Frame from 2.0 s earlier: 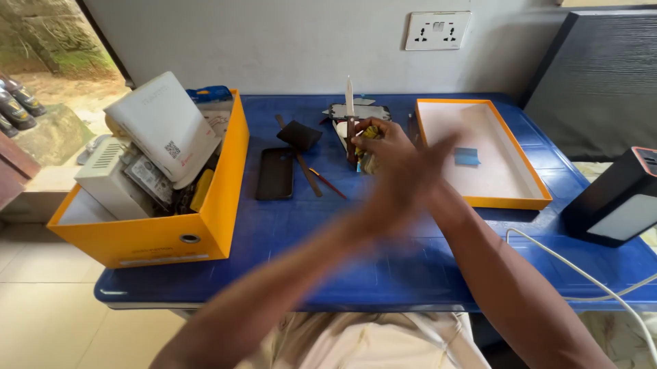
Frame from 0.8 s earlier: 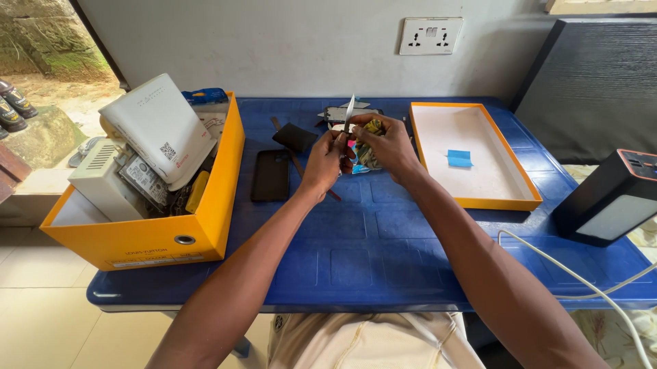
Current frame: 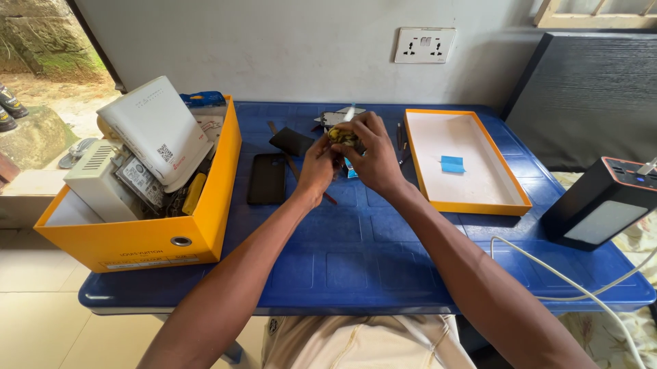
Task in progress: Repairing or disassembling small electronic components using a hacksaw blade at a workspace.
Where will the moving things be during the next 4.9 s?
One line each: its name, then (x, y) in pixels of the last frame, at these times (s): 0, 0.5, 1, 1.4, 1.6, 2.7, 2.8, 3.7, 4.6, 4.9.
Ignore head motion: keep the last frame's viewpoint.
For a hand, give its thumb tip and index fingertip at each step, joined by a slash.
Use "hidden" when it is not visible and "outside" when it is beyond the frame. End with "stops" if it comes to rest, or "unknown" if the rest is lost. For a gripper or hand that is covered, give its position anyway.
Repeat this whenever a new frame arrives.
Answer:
small steel blade with dark handle: (345, 122) (342, 131) (347, 137) (345, 134) (347, 134) (356, 141) (353, 140) (344, 140) (353, 140) (354, 138)
crumpled yellow-green cloth: (344, 136) (382, 106) (366, 125) (356, 135) (362, 132) (385, 120) (379, 123) (354, 140) (373, 126) (375, 126)
left hand: (333, 143)/(344, 139) (336, 138)/(349, 131) (342, 141)/(354, 130) (339, 141)/(350, 130) (340, 141)/(353, 131) (348, 146)/(359, 135) (346, 146)/(357, 134) (339, 144)/(350, 134) (344, 145)/(356, 137) (345, 146)/(356, 137)
right hand: (337, 149)/(340, 126) (367, 110)/(376, 93) (362, 127)/(365, 120) (352, 137)/(358, 128) (355, 134)/(360, 127) (370, 120)/(379, 114) (365, 124)/(373, 118) (349, 141)/(352, 135) (362, 130)/(367, 123) (366, 126)/(373, 123)

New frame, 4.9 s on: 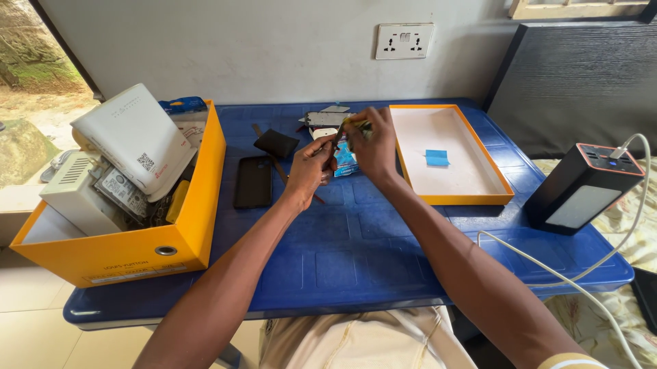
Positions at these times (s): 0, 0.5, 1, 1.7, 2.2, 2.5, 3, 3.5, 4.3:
small steel blade with dark handle: (338, 136) (333, 131) (333, 135) (332, 128) (334, 139) (332, 135) (326, 144) (334, 139) (337, 141)
crumpled yellow-green cloth: (358, 124) (341, 138) (356, 123) (343, 136) (355, 126) (342, 140) (341, 140) (373, 116) (371, 119)
left hand: (329, 145)/(341, 136) (324, 143)/(336, 136) (339, 149)/(335, 136) (333, 149)/(331, 135) (337, 155)/(335, 138) (331, 154)/(331, 139) (331, 151)/(327, 138) (336, 151)/(338, 147) (338, 152)/(338, 144)
right hand: (349, 124)/(356, 121) (342, 142)/(338, 135) (347, 126)/(351, 119) (336, 137)/(341, 131) (348, 127)/(352, 122) (334, 143)/(336, 138) (330, 141)/(334, 136) (362, 113)/(368, 108) (354, 122)/(357, 116)

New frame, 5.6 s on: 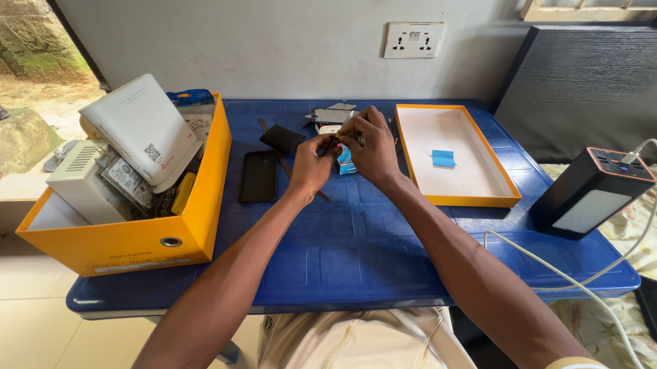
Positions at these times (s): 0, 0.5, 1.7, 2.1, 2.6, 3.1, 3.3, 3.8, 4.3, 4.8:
small steel blade with dark handle: (335, 142) (334, 141) (334, 126) (336, 120) (337, 121) (336, 124) (339, 120) (337, 123) (341, 128) (335, 132)
crumpled yellow-green cloth: (349, 135) (351, 135) (365, 132) (345, 132) (345, 133) (360, 127) (344, 132) (360, 127) (365, 118) (347, 130)
left hand: (340, 148)/(343, 139) (340, 147)/(341, 136) (338, 138)/(341, 132) (326, 128)/(339, 125) (326, 130)/(338, 125) (326, 129)/(338, 125) (330, 134)/(339, 129) (326, 131)/(337, 125) (330, 133)/(342, 127) (332, 135)/(341, 129)
right hand: (342, 139)/(343, 134) (341, 135)/(344, 131) (347, 131)/(350, 125) (336, 133)/(339, 126) (336, 131)/(340, 125) (345, 127)/(349, 122) (335, 135)/(339, 127) (344, 127)/(348, 120) (355, 119)/(357, 114) (340, 130)/(342, 125)

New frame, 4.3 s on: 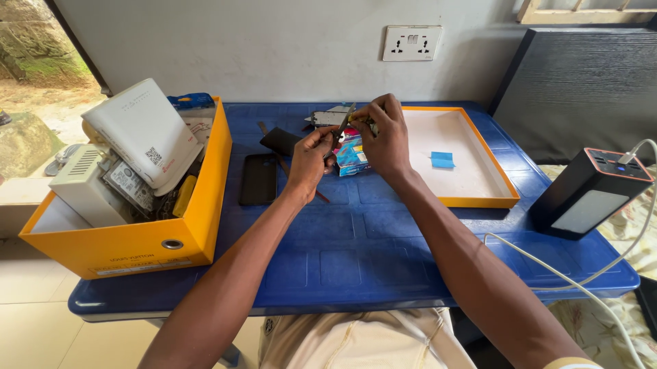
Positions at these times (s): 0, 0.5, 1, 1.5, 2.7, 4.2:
crumpled yellow-green cloth: (364, 122) (346, 134) (369, 124) (350, 135) (354, 138) (356, 134)
left hand: (330, 136)/(341, 130) (331, 139)/(341, 133) (333, 140)/(345, 136) (329, 139)/(341, 134) (338, 143)/(340, 133) (341, 151)/(341, 140)
right hand: (354, 123)/(356, 118) (340, 134)/(342, 129) (357, 123)/(359, 118) (342, 136)/(346, 131) (346, 140)/(347, 135) (343, 134)/(346, 129)

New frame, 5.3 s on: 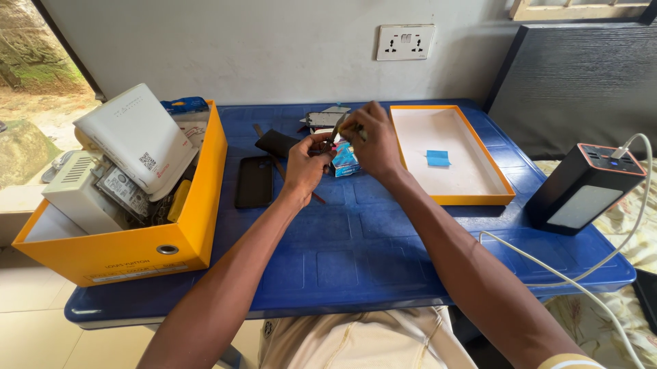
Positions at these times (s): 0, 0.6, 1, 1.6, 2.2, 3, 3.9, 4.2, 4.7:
crumpled yellow-green cloth: (353, 129) (347, 138) (352, 137) (353, 133) (367, 121) (354, 139) (368, 122) (358, 126) (345, 137)
right hand: (344, 133)/(344, 128) (337, 139)/(340, 133) (338, 140)/(341, 134) (339, 135)/(343, 131) (357, 122)/(363, 117) (348, 143)/(340, 137) (357, 118)/(363, 116) (349, 126)/(352, 121) (337, 139)/(340, 136)

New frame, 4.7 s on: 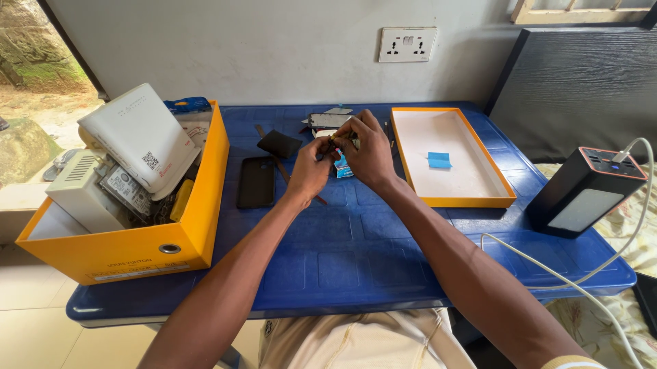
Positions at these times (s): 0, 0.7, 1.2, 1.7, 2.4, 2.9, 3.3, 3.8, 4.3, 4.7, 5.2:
crumpled yellow-green cloth: (347, 138) (356, 139) (366, 121) (359, 132) (345, 141) (361, 131) (354, 133) (364, 125) (349, 137) (373, 122) (347, 139)
left hand: (335, 153)/(339, 141) (332, 147)/(338, 142) (337, 153)/(343, 143) (335, 152)/(341, 145) (333, 152)/(338, 145) (333, 145)/(337, 136) (332, 144)/(340, 143) (332, 144)/(333, 129) (337, 151)/(337, 136) stops
right hand: (338, 141)/(342, 137) (350, 140)/(347, 134) (358, 123)/(361, 118) (348, 132)/(351, 128) (338, 140)/(341, 135) (343, 134)/(348, 129) (344, 136)/(346, 130) (351, 123)/(357, 120) (340, 137)/(343, 132) (368, 122)/(371, 119) (336, 140)/(339, 132)

